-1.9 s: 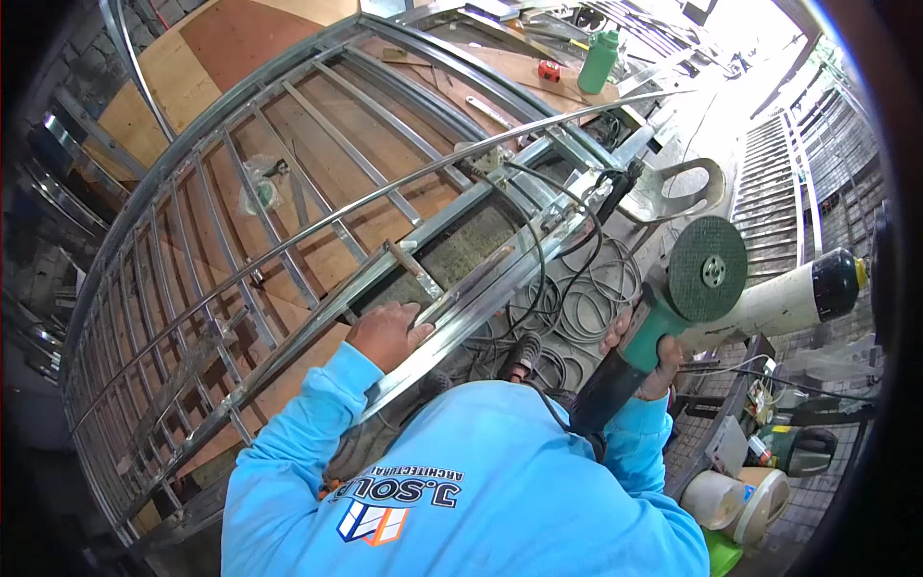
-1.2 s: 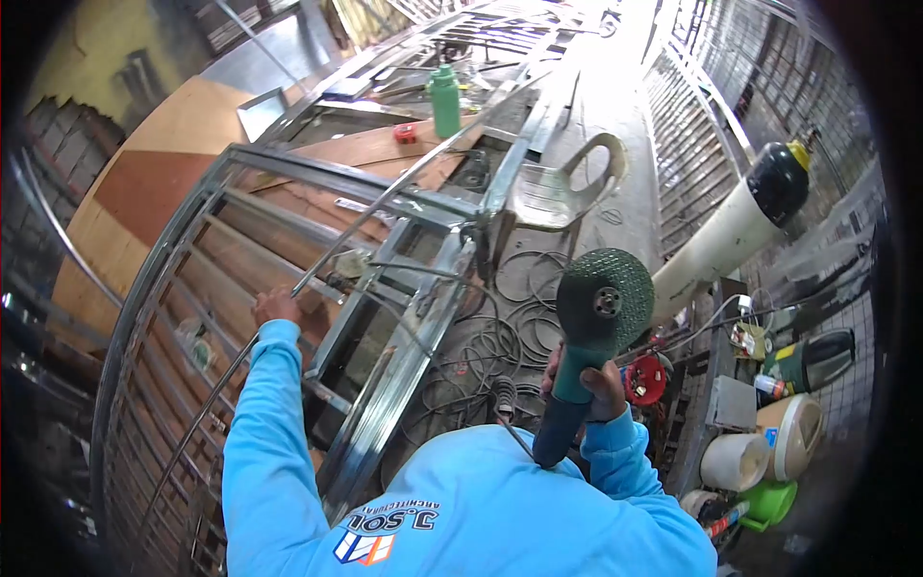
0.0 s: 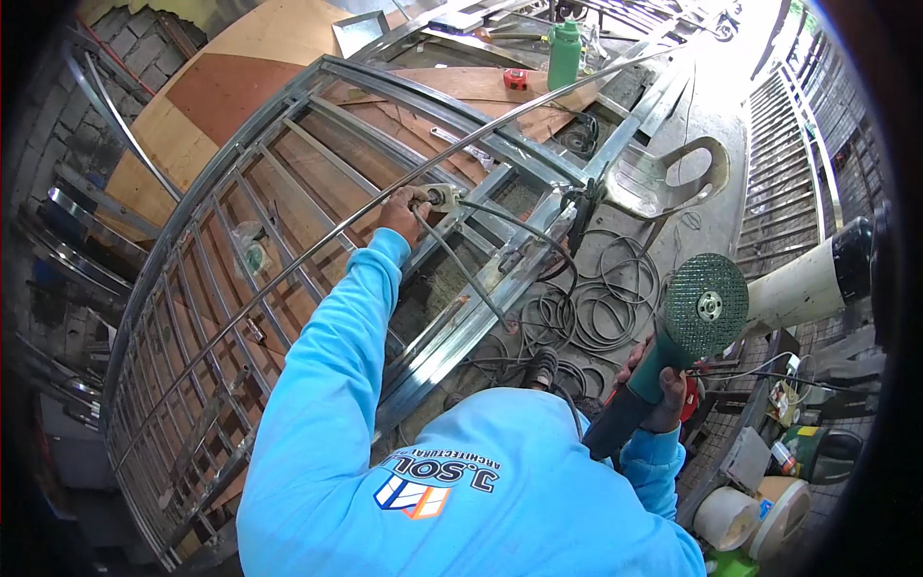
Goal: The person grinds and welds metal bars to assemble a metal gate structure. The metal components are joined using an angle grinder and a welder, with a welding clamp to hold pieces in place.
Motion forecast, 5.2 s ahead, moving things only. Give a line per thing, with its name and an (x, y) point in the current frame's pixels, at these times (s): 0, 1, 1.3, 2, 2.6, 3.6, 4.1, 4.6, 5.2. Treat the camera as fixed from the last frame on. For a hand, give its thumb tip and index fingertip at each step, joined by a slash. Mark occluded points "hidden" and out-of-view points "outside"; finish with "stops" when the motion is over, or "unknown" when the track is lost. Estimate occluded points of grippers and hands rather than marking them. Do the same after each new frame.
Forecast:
green angle grinder: (668, 356) (660, 365) (661, 364) (595, 394) (709, 321) (803, 171) (749, 105) (727, 102) (711, 103)
short rusty metal rod: (450, 314) (450, 314) (450, 314) (438, 342) (376, 365) (634, 187) (634, 145) (631, 154) (645, 147)
left hand: (427, 207)/(424, 199) (429, 218)/(437, 211) (432, 216)/(446, 202) (360, 415)/(351, 403) (335, 424)/(321, 415) (646, 201)/(636, 191) (638, 144)/(630, 139) (639, 135)/(634, 125) (647, 128)/(643, 116)
right hand: (669, 371)/(648, 342) (661, 379)/(640, 359) (663, 376)/(645, 345) (591, 405)/(591, 381) (710, 330)/(700, 311) (800, 171)/(804, 167) (744, 106)/(748, 107) (724, 102)/(726, 104) (706, 100)/(713, 109)

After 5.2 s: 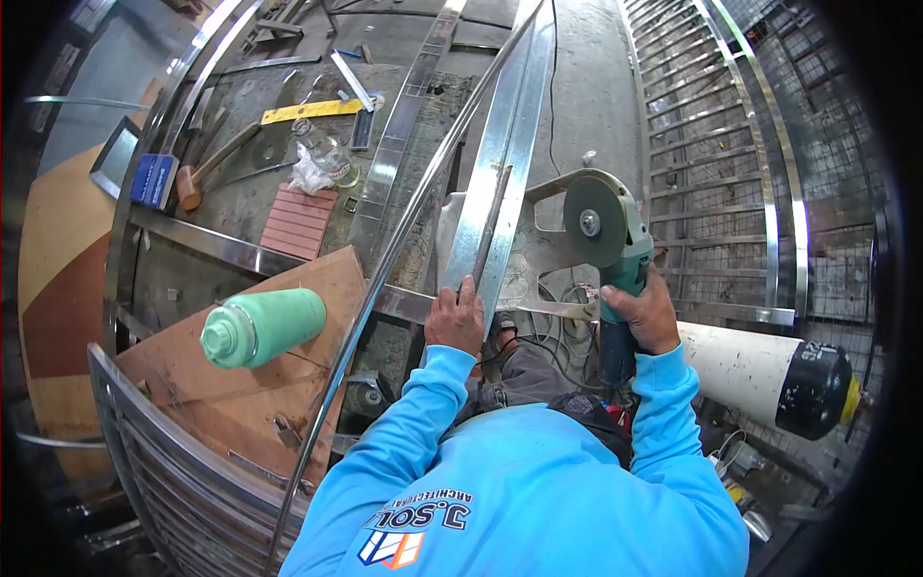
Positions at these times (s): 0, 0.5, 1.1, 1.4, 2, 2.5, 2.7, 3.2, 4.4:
green angle grinder: (617, 267) (592, 267) (591, 253) (597, 237) (586, 169) (582, 158) (581, 151) (589, 152) (592, 152)
short rusty metal rod: (489, 231) (492, 230) (494, 218) (492, 219) (490, 246) stops
left hand: (478, 303)/(466, 278) (483, 287)/(470, 286) (484, 270)/(471, 271) (483, 272)/(472, 272) (485, 273)/(472, 269) (486, 271)/(472, 264) (483, 273)/(469, 268) (488, 267)/(473, 268) (485, 271)/(477, 262)
right hand: (606, 290)/(620, 261) (578, 286)/(594, 265) (578, 272)/(592, 252) (585, 253)/(596, 237) (580, 167)/(582, 168) (578, 148)/(580, 160) (577, 143)/(577, 156) (584, 144)/(585, 155) (588, 143)/(589, 157)

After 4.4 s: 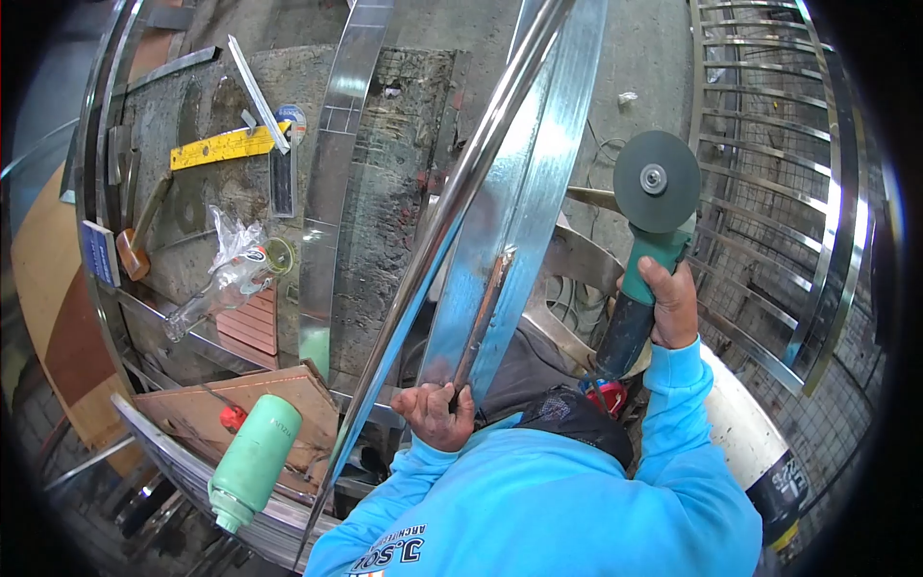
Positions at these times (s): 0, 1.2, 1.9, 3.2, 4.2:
green angle grinder: (650, 257) (547, 394) (550, 382) stops
short rusty metal rod: (480, 325) (474, 339) (471, 348) (473, 340) (468, 349)
right hand: (649, 256)/(642, 245) (525, 428)/(562, 385) (525, 415)/(558, 371) (524, 417)/(557, 369) (518, 411)/(552, 362)

